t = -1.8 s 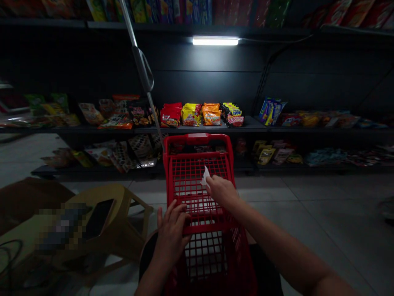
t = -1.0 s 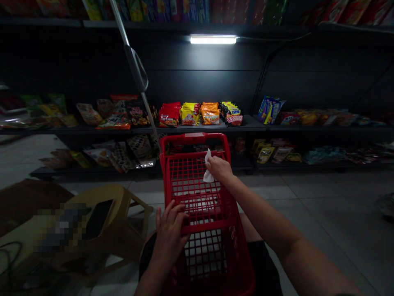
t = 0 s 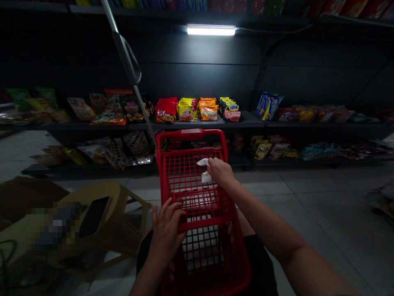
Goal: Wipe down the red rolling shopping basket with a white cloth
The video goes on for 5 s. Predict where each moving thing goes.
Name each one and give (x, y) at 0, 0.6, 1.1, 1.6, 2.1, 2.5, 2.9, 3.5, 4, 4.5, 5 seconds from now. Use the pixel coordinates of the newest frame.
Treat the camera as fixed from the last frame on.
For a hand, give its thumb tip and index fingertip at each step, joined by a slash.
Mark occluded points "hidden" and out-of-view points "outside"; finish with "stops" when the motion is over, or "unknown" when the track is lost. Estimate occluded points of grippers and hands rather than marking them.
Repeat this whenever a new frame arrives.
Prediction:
white cloth: (205, 170) (217, 162) (214, 188) (206, 177) (208, 172) (197, 206) (196, 162) (186, 202) (215, 192) (173, 193) (216, 183)
right hand: (209, 166)/(210, 164) (219, 163)/(219, 161) (218, 193)/(219, 192) (224, 178)/(216, 173) (202, 180)/(206, 165) (198, 216)/(191, 206) (198, 162)/(197, 161) (184, 211)/(181, 207) (215, 202)/(213, 198) (170, 193)/(167, 191) (216, 189)/(214, 186)

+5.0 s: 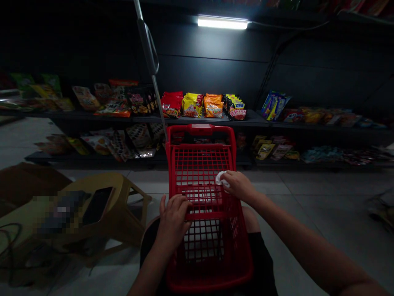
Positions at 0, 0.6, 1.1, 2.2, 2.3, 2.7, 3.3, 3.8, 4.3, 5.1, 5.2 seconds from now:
white cloth: (221, 179) (171, 183) (223, 170) (213, 168) (200, 167) (181, 170) (207, 163) (182, 161) (211, 157) (218, 149) (221, 148)
right hand: (221, 185)/(219, 182) (171, 184)/(170, 180) (225, 173)/(223, 170) (212, 167)/(211, 166) (198, 168)/(198, 166) (181, 173)/(179, 169) (205, 163)/(206, 162) (182, 162)/(183, 160) (210, 157)/(212, 156) (218, 152)/(215, 148) (223, 151)/(222, 149)

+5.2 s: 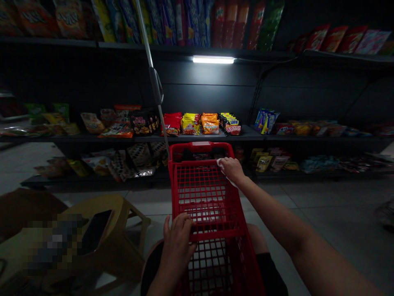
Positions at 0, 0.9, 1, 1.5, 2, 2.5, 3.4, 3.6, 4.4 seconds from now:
white cloth: (220, 164) (221, 160) (220, 160) (209, 222) (193, 172) (190, 161) (185, 186) (182, 174) (182, 171)
right hand: (222, 167)/(221, 165) (222, 160)/(223, 159) (220, 159)/(221, 159) (214, 227)/(210, 224) (189, 166)/(188, 164) (190, 156)/(189, 155) (171, 189)/(169, 190) (171, 170)/(169, 169) (174, 168)/(172, 167)

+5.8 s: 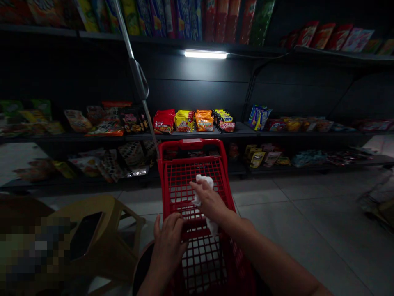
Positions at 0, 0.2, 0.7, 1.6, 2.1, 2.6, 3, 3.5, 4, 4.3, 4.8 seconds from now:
white cloth: (205, 187) (212, 189) (209, 181) (204, 188) (203, 187) (201, 189) (202, 191) (194, 179) (187, 179) (203, 181) (203, 200)
right hand: (198, 201)/(190, 185) (215, 194)/(210, 189) (209, 173)/(212, 155) (217, 173)/(215, 165) (211, 170)/(211, 154) (210, 191)/(203, 174) (210, 178)/(203, 170) (196, 188)/(189, 183) (196, 182)/(188, 178) (206, 183)/(201, 178) (210, 206)/(201, 200)

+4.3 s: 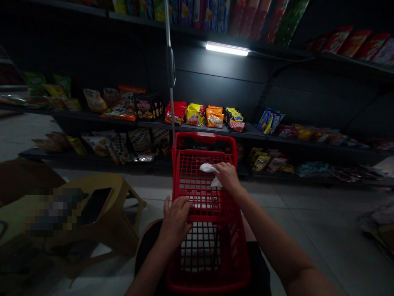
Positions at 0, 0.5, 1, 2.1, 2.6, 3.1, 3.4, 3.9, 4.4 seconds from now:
white cloth: (211, 172) (211, 189) (210, 212) (229, 211) (216, 209) (199, 202) (197, 180) (196, 167) (209, 163)
right hand: (214, 174)/(210, 169) (217, 196)/(209, 189) (212, 227)/(201, 218) (233, 224)/(223, 208) (209, 232)/(196, 214) (198, 196)/(191, 190) (200, 176)/(196, 174) (194, 175)/(192, 169) (212, 166)/(210, 164)

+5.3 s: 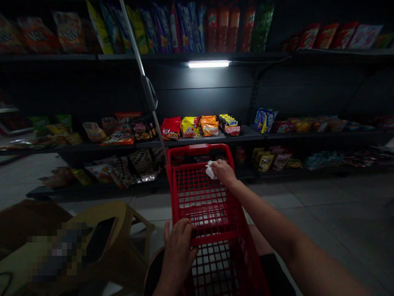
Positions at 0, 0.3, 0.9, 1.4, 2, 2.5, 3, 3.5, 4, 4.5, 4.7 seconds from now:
white cloth: (211, 170) (193, 209) (174, 172) (176, 207) (172, 202) (199, 163) (226, 191) (234, 239) (227, 181) (235, 248) (231, 232)
red rolling shopping basket: (207, 230) (210, 232) (207, 229) (207, 231) (206, 231) (210, 229) (214, 230) (214, 228) (211, 213) (206, 213) (205, 208)
left hand: (187, 246)/(196, 232) (190, 243)/(197, 229) (189, 242)/(193, 230) (190, 243)/(194, 227) (188, 245)/(193, 230) (189, 245)/(197, 230) (198, 240)/(203, 227) (200, 238)/(204, 227) (198, 226)/(205, 220) (192, 225)/(196, 218) (192, 219)/(196, 215)
right hand: (212, 169)/(212, 167) (197, 214)/(196, 209) (174, 172)/(177, 171) (177, 208)/(180, 204) (176, 206)/(175, 202) (201, 164)/(200, 162) (228, 193)/(228, 192) (240, 243)/(235, 238) (228, 183)/(227, 181) (238, 245)/(234, 242) (234, 233)/(231, 232)

